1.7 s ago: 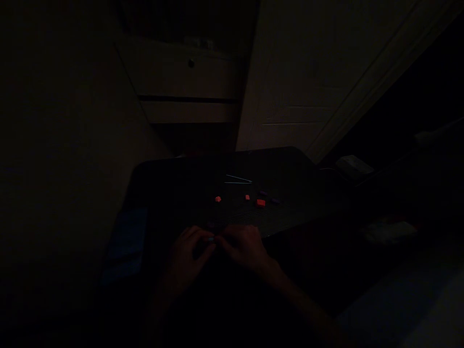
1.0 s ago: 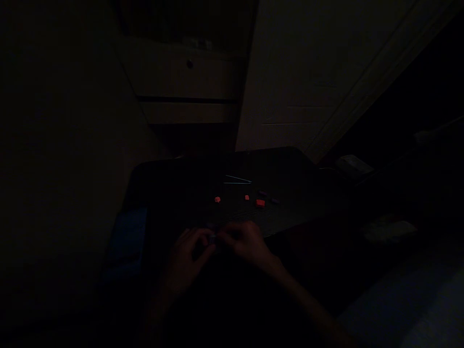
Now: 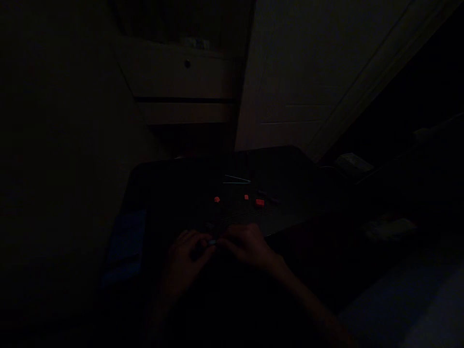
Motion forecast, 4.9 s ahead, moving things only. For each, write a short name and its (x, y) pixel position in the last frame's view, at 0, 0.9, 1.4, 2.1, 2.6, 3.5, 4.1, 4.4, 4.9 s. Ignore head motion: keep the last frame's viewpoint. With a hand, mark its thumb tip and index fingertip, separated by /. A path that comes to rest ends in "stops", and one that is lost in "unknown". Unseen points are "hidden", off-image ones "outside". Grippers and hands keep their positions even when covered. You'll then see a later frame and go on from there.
metal pry tool with flat blade: (216, 242) (216, 242) (215, 242) (217, 241) (217, 239) (218, 241) (218, 244) (219, 246) (225, 231)

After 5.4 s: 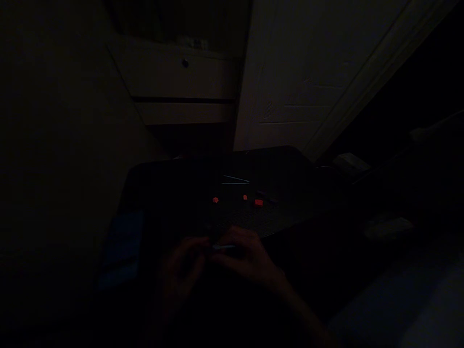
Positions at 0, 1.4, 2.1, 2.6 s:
metal pry tool with flat blade: (225, 246) (234, 302) (236, 235) (224, 252)
left hand: (202, 252)/(207, 241) (215, 269)/(212, 261) (206, 252)/(203, 247) (211, 257)/(204, 248)
right hand: (210, 260)/(212, 250) (225, 285)/(213, 267) (225, 259)/(223, 232) (228, 257)/(219, 258)

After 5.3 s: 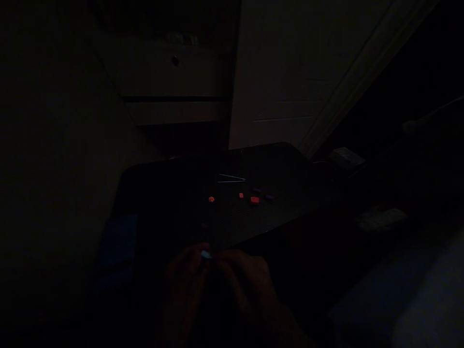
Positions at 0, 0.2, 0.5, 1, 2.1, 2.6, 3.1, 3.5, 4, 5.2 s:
metal pry tool with flat blade: (210, 256) (209, 257) (208, 259) (213, 256) (217, 260) (210, 266) (222, 246) (216, 246) (212, 246) (211, 246)
small dark plastic part: (204, 253) (203, 255) (203, 257) (205, 255) (206, 259) (204, 262) (210, 245) (208, 243) (206, 245) (205, 246)
left hand: (197, 256)/(201, 253) (196, 251)/(198, 252) (205, 255)/(199, 252) (207, 253)/(201, 254) (203, 255)/(199, 257) (204, 257)/(198, 257) (207, 249)/(203, 243) (208, 244)/(208, 240) (208, 248)/(209, 238) (209, 246)/(210, 242)
right hand: (224, 266)/(210, 260) (222, 269)/(206, 265) (221, 273)/(207, 266) (226, 265)/(216, 265) (231, 267)/(218, 267) (231, 276)/(210, 273) (234, 254)/(223, 254) (224, 249)/(219, 253) (218, 251)/(215, 251) (218, 250)/(213, 249)

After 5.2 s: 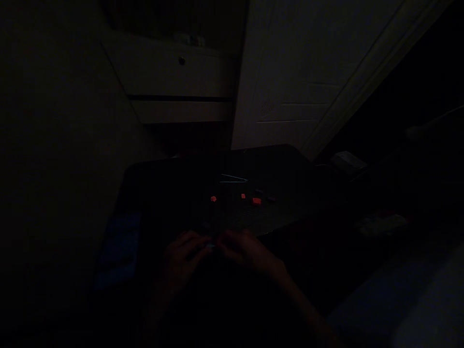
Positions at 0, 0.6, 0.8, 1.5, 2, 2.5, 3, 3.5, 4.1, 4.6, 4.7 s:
metal pry tool with flat blade: (212, 246) (213, 246) (216, 239) (215, 244) (215, 240) (214, 238) (215, 238) (215, 238) (216, 235) (218, 243) (217, 246)
right hand: (219, 249)/(215, 249) (221, 249)/(215, 249) (224, 241)/(220, 242) (221, 246)/(215, 247) (220, 239)/(217, 243) (219, 237)/(215, 242) (220, 236)/(216, 240) (219, 236)/(215, 241) (222, 234)/(218, 237) (224, 245)/(219, 247) (223, 249)/(218, 252)

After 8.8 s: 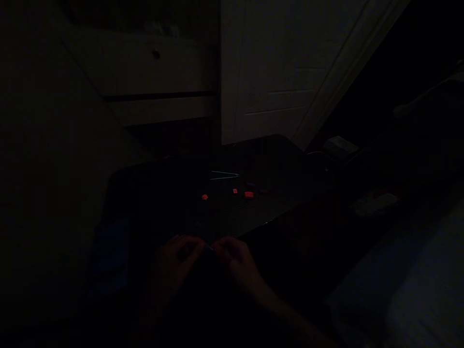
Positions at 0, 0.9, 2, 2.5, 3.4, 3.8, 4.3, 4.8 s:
right hand: (213, 248)/(212, 253) (216, 244)/(212, 252) (221, 243)/(213, 246) (225, 250)/(210, 249) (228, 247)/(208, 242) (225, 248)/(211, 247) (226, 251)/(208, 249) (229, 247)/(211, 245)

